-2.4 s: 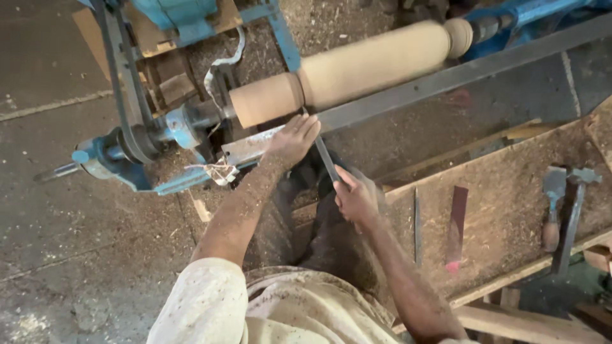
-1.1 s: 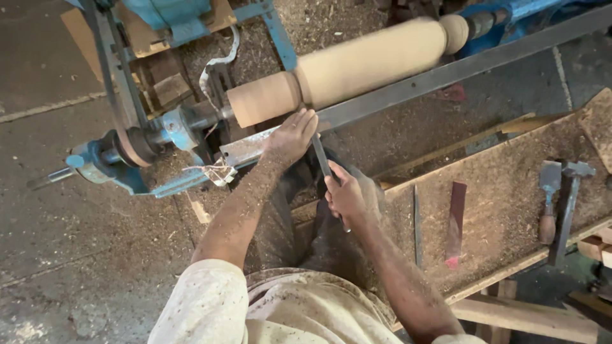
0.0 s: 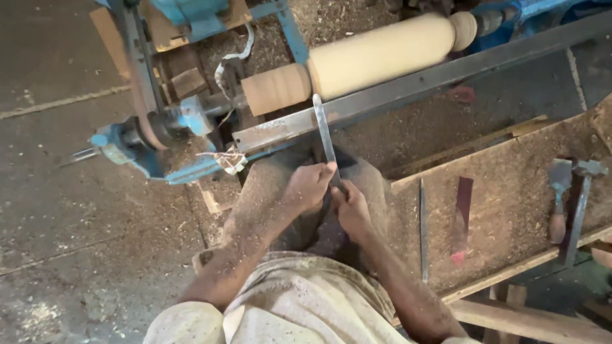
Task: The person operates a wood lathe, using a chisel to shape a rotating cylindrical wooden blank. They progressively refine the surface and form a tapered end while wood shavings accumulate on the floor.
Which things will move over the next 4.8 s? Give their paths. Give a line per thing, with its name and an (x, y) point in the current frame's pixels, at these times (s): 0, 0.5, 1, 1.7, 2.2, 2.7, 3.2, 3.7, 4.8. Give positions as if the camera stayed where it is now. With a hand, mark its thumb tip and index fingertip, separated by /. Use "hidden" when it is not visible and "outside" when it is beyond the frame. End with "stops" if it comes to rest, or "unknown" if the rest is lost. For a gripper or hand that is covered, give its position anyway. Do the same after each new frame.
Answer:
long flat steel turning chisel: (330, 158) (331, 153) (332, 146) (327, 149) (325, 148) (293, 165) (298, 156) (298, 151) (288, 159)
left hand: (334, 161)/(331, 163) (318, 127)/(330, 106) (317, 122)/(324, 103) (321, 118)/(328, 98) (324, 115)/(332, 92) (277, 134)/(285, 113) (276, 129)/(277, 110) (278, 130)/(276, 105) (276, 130)/(278, 112)
right hand: (331, 186)/(328, 185) (336, 173)/(333, 158) (341, 167)/(338, 154) (329, 168)/(327, 154) (324, 165)/(325, 151) (298, 180)/(297, 166) (308, 173)/(305, 158) (311, 165)/(305, 152) (294, 177)/(295, 161)

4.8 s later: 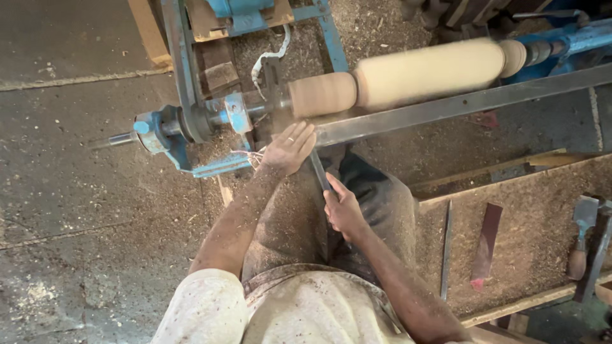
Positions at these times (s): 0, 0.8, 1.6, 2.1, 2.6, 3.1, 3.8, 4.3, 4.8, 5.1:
long flat steel turning chisel: (321, 175) (324, 175) (325, 175) (328, 197) (319, 185) (319, 179) stops
left hand: (315, 145)/(320, 128) (316, 140)/(320, 125) (314, 143)/(321, 123) (253, 194)/(243, 173) (309, 155)/(323, 136) (314, 143)/(322, 127) (313, 139)/(320, 124) stops
right hand: (324, 193)/(325, 176) (327, 191)/(325, 174) (327, 188)/(325, 170) (324, 208)/(326, 188) (319, 202)/(321, 182) (318, 196)/(323, 178) (319, 195)/(324, 177) (320, 192)/(323, 175) stops

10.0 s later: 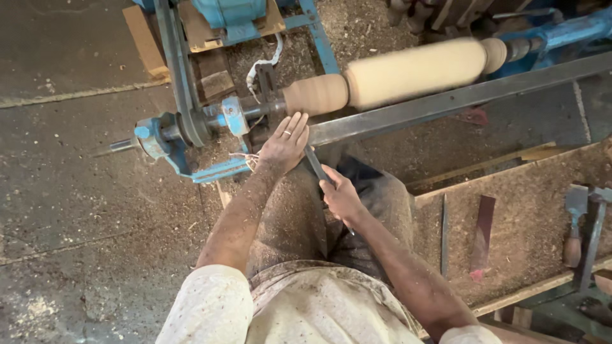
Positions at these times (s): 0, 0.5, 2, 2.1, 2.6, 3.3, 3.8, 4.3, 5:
long flat steel turning chisel: (319, 171) (338, 180) (314, 173) (316, 172) (315, 177) (312, 177) (313, 176) (315, 175) (318, 172)
left hand: (312, 142)/(314, 113) (298, 164)/(289, 136) (305, 139)/(311, 123) (305, 138)/(309, 122) (308, 142)/(313, 125) (307, 142)/(314, 123) (307, 139)/(313, 121) stops
right hand: (321, 182)/(317, 167) (338, 194)/(340, 176) (317, 192)/(319, 175) (318, 190)/(318, 173) (315, 190)/(318, 173) (310, 193)/(314, 176) (313, 193)/(315, 177) (315, 190)/(315, 175) (320, 186)/(319, 170)

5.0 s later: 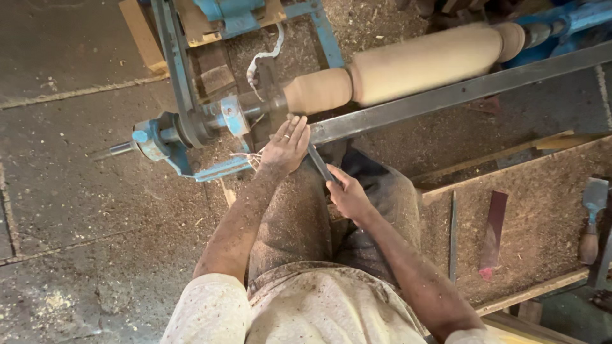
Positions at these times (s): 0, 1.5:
long flat steel turning chisel: (323, 169) (313, 180)
left hand: (312, 135)/(312, 116) (320, 146)/(320, 123)
right hand: (325, 183)/(324, 166) (308, 193)/(312, 175)

